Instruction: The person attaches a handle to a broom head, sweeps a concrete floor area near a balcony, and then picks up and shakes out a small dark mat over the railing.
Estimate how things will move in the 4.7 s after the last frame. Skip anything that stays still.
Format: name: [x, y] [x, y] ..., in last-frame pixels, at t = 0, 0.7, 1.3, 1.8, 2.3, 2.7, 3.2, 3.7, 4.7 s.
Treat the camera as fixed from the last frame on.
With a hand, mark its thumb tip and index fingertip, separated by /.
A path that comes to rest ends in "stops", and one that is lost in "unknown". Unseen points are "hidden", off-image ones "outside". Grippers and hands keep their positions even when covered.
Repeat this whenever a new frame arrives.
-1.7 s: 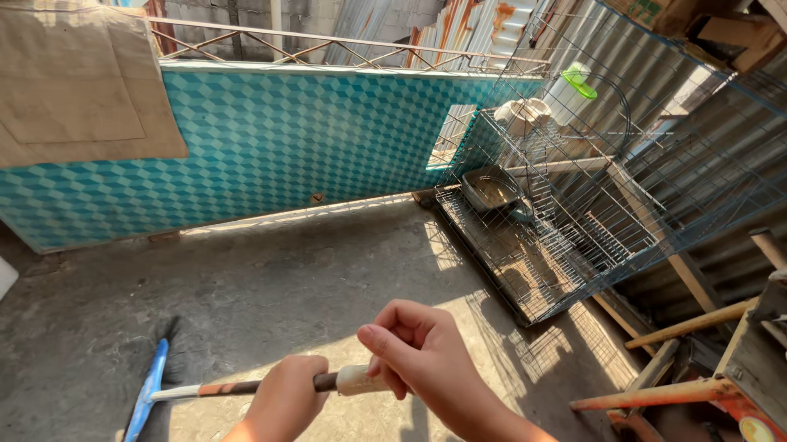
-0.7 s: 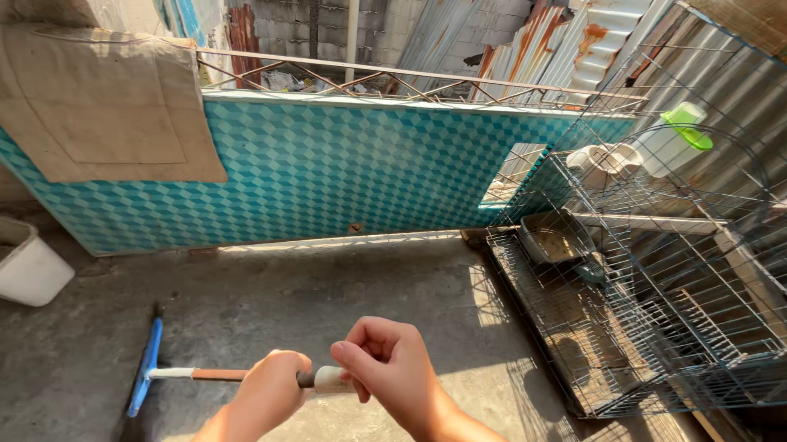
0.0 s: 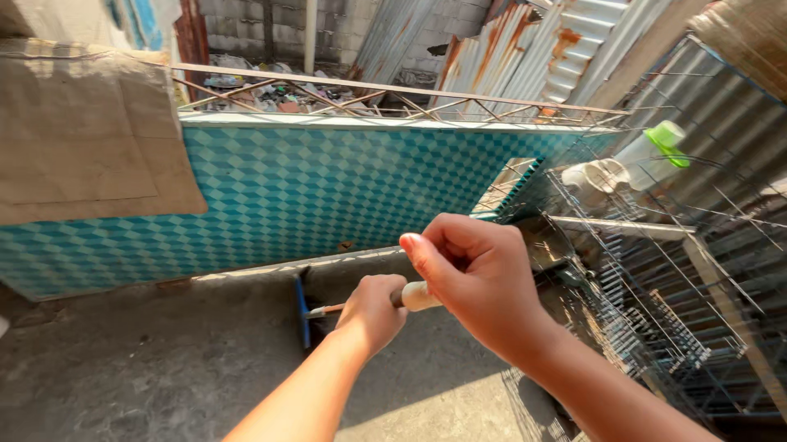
blue broom with brown handle: [338, 308] [175, 252] [230, 246] [190, 300] [358, 263] [193, 343] [416, 372] outside hidden
left hand: [403, 305]/[403, 303] [280, 203]/[281, 209] [357, 216]/[347, 222] [282, 301]/[283, 299] [444, 258]/[440, 255] [300, 349]/[293, 340] [559, 292]/[520, 307] [462, 441]/outside outside
right hand: [412, 244]/[426, 269] [172, 78]/[209, 110] [344, 5]/[349, 50] [259, 250]/[278, 265] [431, 161]/[441, 185] [291, 286]/[308, 305] [734, 95]/[695, 134] [528, 428]/outside unknown

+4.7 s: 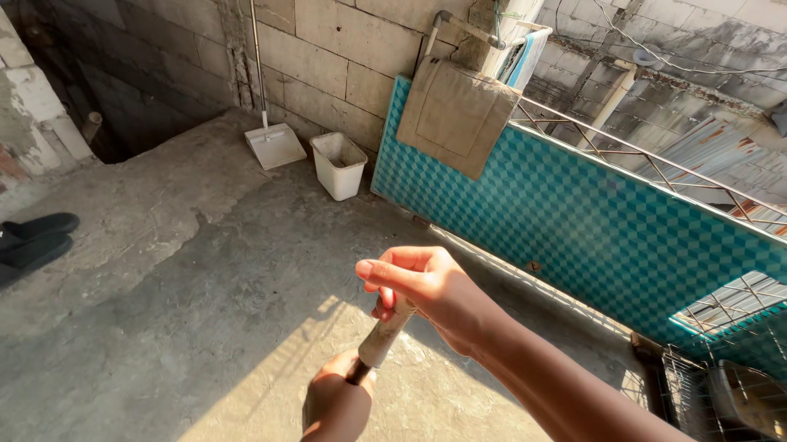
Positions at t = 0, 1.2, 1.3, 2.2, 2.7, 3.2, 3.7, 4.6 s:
blue broom with brown handle: [359, 368] [258, 439] [260, 393] outside outside outside outside outside
left hand: [367, 371]/[370, 366] [319, 374]/[323, 383] [337, 339]/[336, 353] [291, 431]/outside outside outside outside outside
right hand: [361, 264]/[371, 287] [298, 348]/[339, 379] [302, 345]/[339, 373] [273, 414]/[308, 424] outside unknown

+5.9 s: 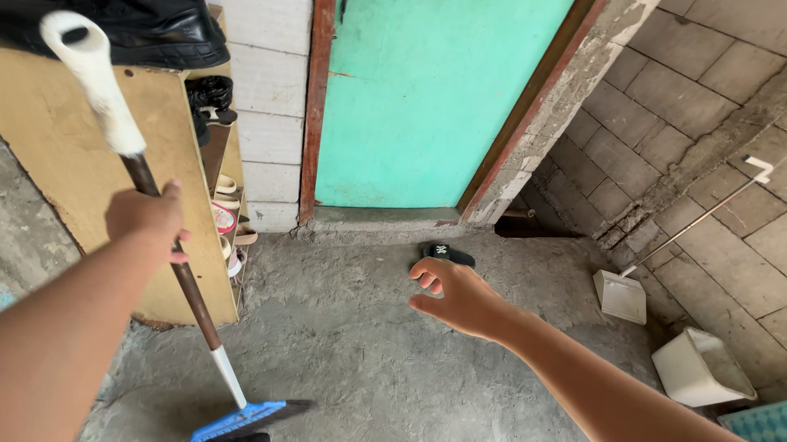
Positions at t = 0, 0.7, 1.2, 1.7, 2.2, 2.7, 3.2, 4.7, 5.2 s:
blue broom with brown handle: [187, 282] [89, 243] stops
left hand: [178, 185]/[168, 210] [132, 239]/[115, 254] [279, 319]/[251, 304] [388, 411]/[360, 387] outside outside outside [357, 401]/[351, 399] [711, 417]/[724, 415]
right hand: [411, 303]/[415, 279] [389, 289]/[397, 270] [471, 318]/[475, 291] [541, 412]/[543, 374] outside/[485, 421] outside/[424, 436] outside outside/[494, 408] outside

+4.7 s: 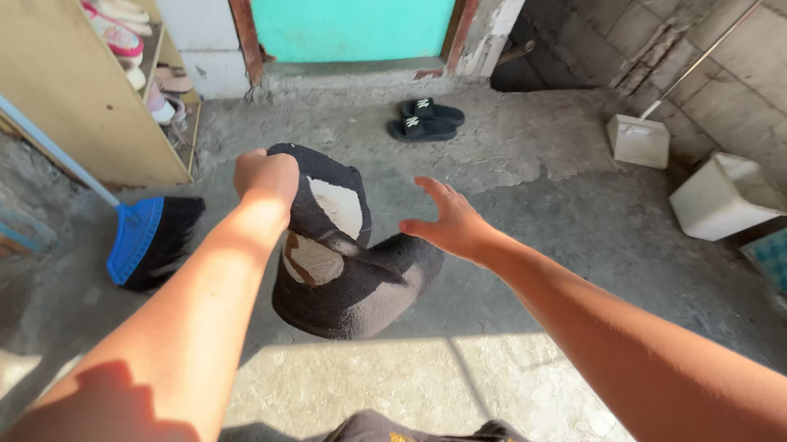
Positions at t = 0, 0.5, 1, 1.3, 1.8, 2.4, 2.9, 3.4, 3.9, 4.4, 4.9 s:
small dark mat: [338, 258] [463, 234] outside outside hidden hidden hidden hidden outside outside outside
left hand: [278, 175]/[270, 171] [568, 34]/[583, 32] outside outside unknown
right hand: [400, 230]/[417, 179] [584, 213]/[596, 136] outside outside outside unknown

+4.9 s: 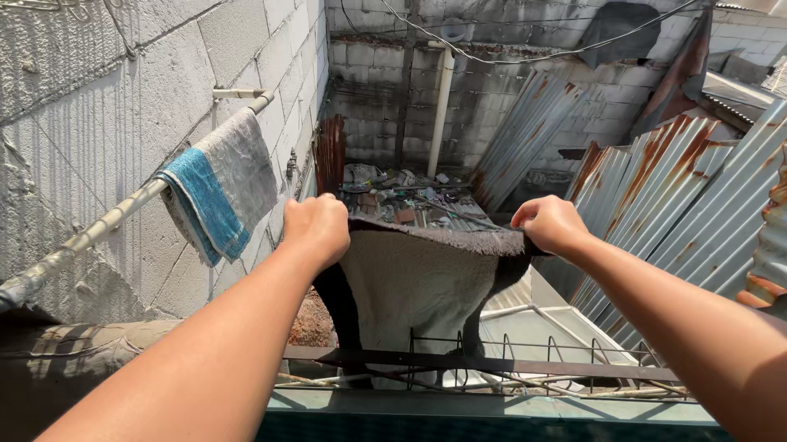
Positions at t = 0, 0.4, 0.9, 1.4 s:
small dark mat: [416, 289] [429, 299] [438, 214] [450, 221]
left hand: [329, 228]/[333, 225] [340, 354]/[334, 333] [352, 193]/[357, 191] [351, 114]/[359, 111]
right hand: [528, 222]/[512, 221] [533, 344]/[519, 348] [548, 198]/[539, 192] [572, 129]/[560, 126]

